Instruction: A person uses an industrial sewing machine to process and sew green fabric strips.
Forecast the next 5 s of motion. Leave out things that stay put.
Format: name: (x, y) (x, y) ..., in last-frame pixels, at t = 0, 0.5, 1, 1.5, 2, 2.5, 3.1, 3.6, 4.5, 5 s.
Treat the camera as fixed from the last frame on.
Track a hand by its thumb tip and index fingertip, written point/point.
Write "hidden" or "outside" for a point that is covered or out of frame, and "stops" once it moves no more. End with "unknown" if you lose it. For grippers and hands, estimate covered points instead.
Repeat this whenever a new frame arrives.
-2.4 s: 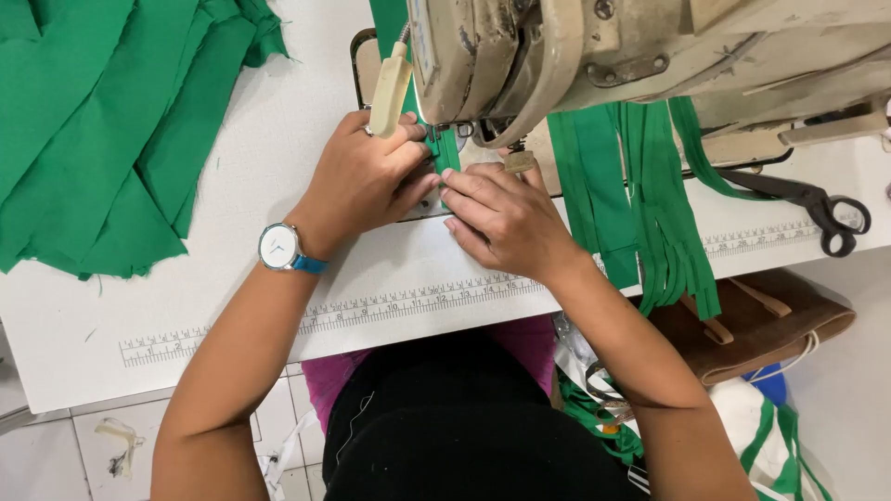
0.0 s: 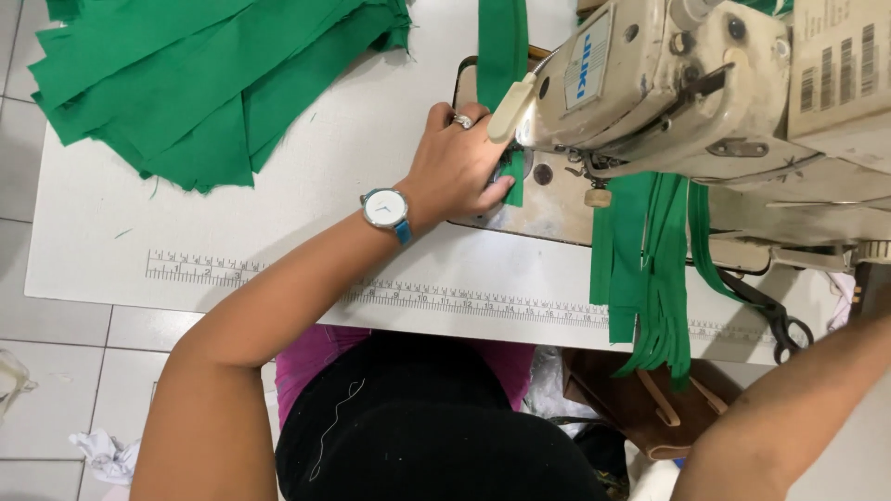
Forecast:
green fabric strip with zipper: (504, 77) (504, 35) (491, 19) (509, 27) (512, 19) (514, 57) stops
green zipper tape: hidden hidden hidden hidden hidden hidden (679, 277) (569, 278) (485, 263) (488, 249)
left hand: (508, 178)/(506, 136) (528, 144)/(524, 71) (440, 67)/(457, 50) outside outside (477, 23)/outside (449, 200)/(468, 198) (550, 274)/(568, 259) (487, 305)/(494, 293) (426, 219)/(432, 208)

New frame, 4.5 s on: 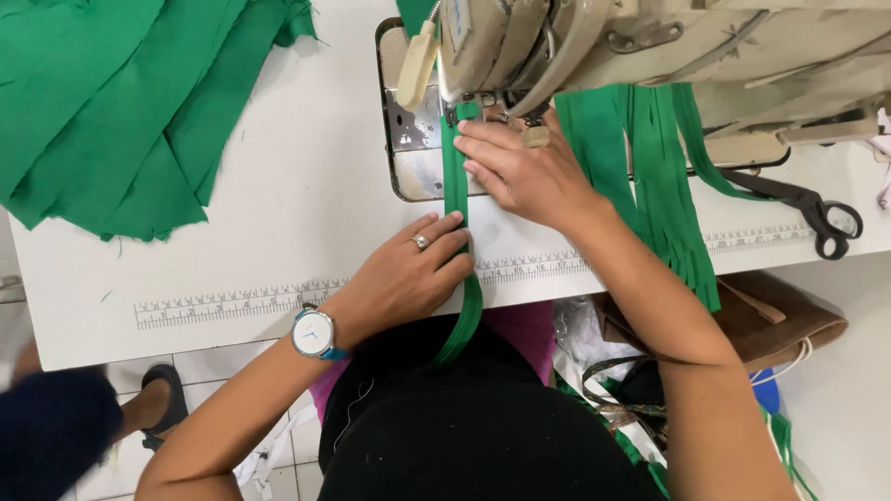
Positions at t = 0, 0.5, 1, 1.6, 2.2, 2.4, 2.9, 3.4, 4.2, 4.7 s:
green fabric strip: hidden hidden (55, 123) (411, 303) (413, 307) (411, 293) (413, 243) (419, 232) (445, 216) (445, 218)
left hand: (467, 272)/(473, 258) (378, 202)/(380, 188) (53, 125)/(11, 118) (395, 306)/(396, 284) (342, 298)/(374, 292) (358, 289)/(375, 257) (371, 206)/(377, 199) (378, 175)/(390, 168) (427, 152)/(435, 120) (428, 156)/(433, 125)
right hand: (469, 166)/(455, 145) (486, 151)/(475, 136) (496, 156)/(493, 142) (404, 315)/(377, 249) (460, 290)/(456, 261) (449, 284)/(447, 258) (433, 239)/(427, 230) (445, 238)/(436, 213) (444, 233)/(435, 222) (445, 230)/(437, 221)

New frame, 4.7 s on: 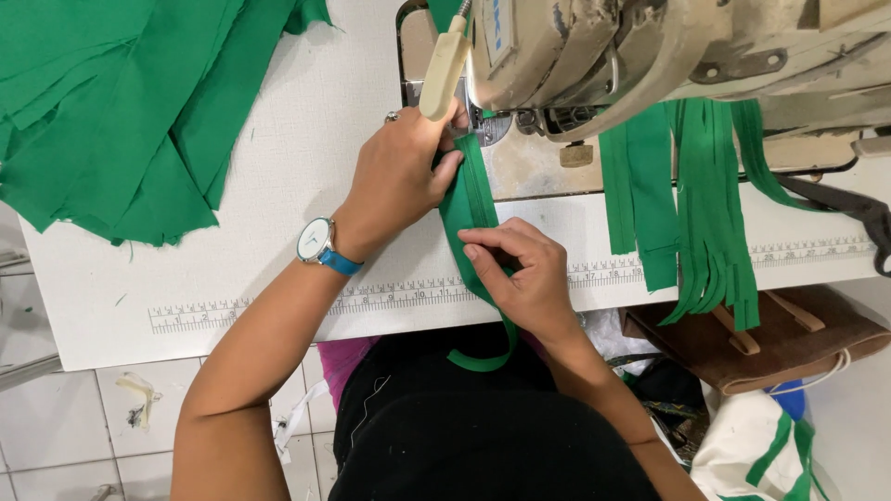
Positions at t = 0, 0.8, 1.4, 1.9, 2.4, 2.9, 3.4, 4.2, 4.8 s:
green zipper tape: (486, 223) (500, 240) (500, 238) (498, 231) (499, 227) (501, 222) (500, 223) (497, 242) (499, 239)
green fabric strip: (469, 230) (487, 253) (488, 250) (482, 237) (482, 234) (487, 233) (486, 242) (485, 242) (475, 237)
left hand: (453, 159)/(460, 126) (468, 160)/(449, 170) (476, 160)/(469, 146) (478, 142)/(469, 132) (478, 140)/(456, 141) (480, 137)/(460, 135) (476, 145)/(468, 126) (463, 191)/(504, 173) (495, 185)/(494, 183)
right hand: (470, 244)/(461, 234) (505, 187)/(493, 175) (496, 181)/(489, 157) (502, 167)/(491, 144) (755, 127)/(751, 126) (840, 137)/(836, 135) (559, 163)/(550, 143) (506, 274)/(500, 270) (479, 275)/(491, 253)

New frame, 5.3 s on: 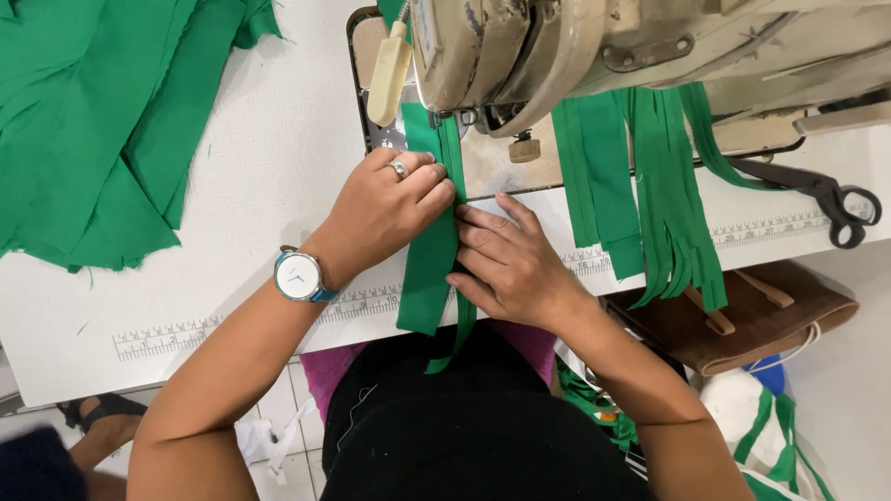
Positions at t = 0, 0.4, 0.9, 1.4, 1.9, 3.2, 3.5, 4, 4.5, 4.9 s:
green zipper tape: (462, 237) (460, 218) (458, 206) (463, 206) (460, 205) (459, 180) (458, 172) (451, 146) stops
green fabric strip: (433, 234) (435, 212) (433, 204) (439, 220) (435, 220) (431, 146) (426, 136) (416, 106) (417, 117) (419, 114)
left hand: (448, 187)/(445, 182) (448, 165)/(443, 164) (444, 150)/(439, 152) (452, 184)/(447, 185) (453, 181)/(449, 174) (450, 180)/(442, 181) (442, 176)/(438, 179) (428, 147)/(436, 140) (452, 176)/(455, 180) (452, 188)/(443, 191)
right hand: (443, 280)/(460, 262) (444, 258)/(462, 242) (441, 255)/(459, 230) (449, 288)/(460, 260) (446, 281)/(457, 252) (450, 288)/(460, 259) (449, 278)/(454, 247) (447, 245)/(454, 216) (448, 281)/(449, 242) (451, 291)/(452, 253)

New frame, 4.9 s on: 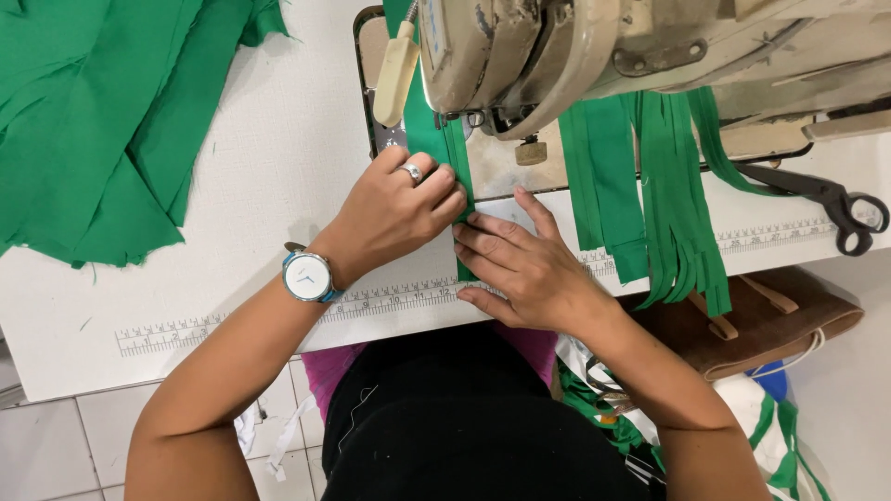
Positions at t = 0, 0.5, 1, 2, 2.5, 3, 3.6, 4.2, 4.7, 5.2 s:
green fabric strip: (426, 114) (418, 103) (418, 98) (419, 99) (422, 102) (417, 97) (409, 75) (400, 31) (390, 23) (379, 27)
left hand: (458, 190)/(448, 192) (450, 165)/(438, 170) (453, 163)/(453, 163) (445, 161)/(450, 152) (456, 172)/(442, 175) (448, 163)/(438, 168) (441, 151)/(431, 148) (432, 155)/(430, 144) (416, 143)/(426, 128) (412, 142)/(419, 134)
right hand: (455, 293)/(457, 255) (453, 268)/(453, 231) (475, 212)/(471, 201) (463, 171)/(458, 178) (453, 241)/(455, 216) (450, 241)/(453, 215) (454, 217)/(448, 189) (452, 213)/(448, 184) (731, 133)/(718, 138) (775, 135)/(763, 137)

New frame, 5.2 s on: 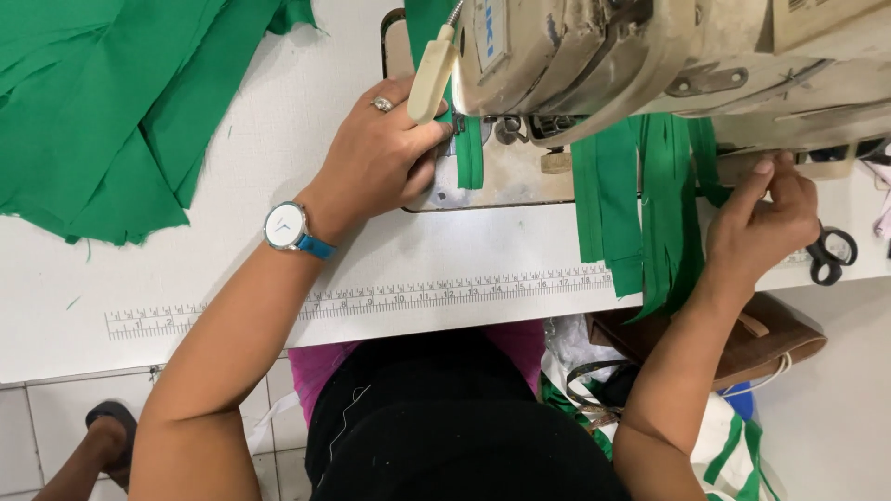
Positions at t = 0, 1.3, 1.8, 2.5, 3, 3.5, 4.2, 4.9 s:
green zipper tape: (469, 142) outside outside outside (475, 123) stops
green fabric strip: (426, 28) outside outside outside outside outside stops
green zipper tape: (706, 156) (706, 156) (706, 156) (706, 156) (729, 197) (450, 298) (448, 271) (463, 241)
left hand: (435, 143)/(443, 135) (486, 145)/(445, 41) (484, 129)/(448, 33) (501, 124)/(465, 17) (464, 227)/(465, 176) (458, 234)/(456, 184) (472, 221)/(461, 190) (342, 103)/(328, 76)

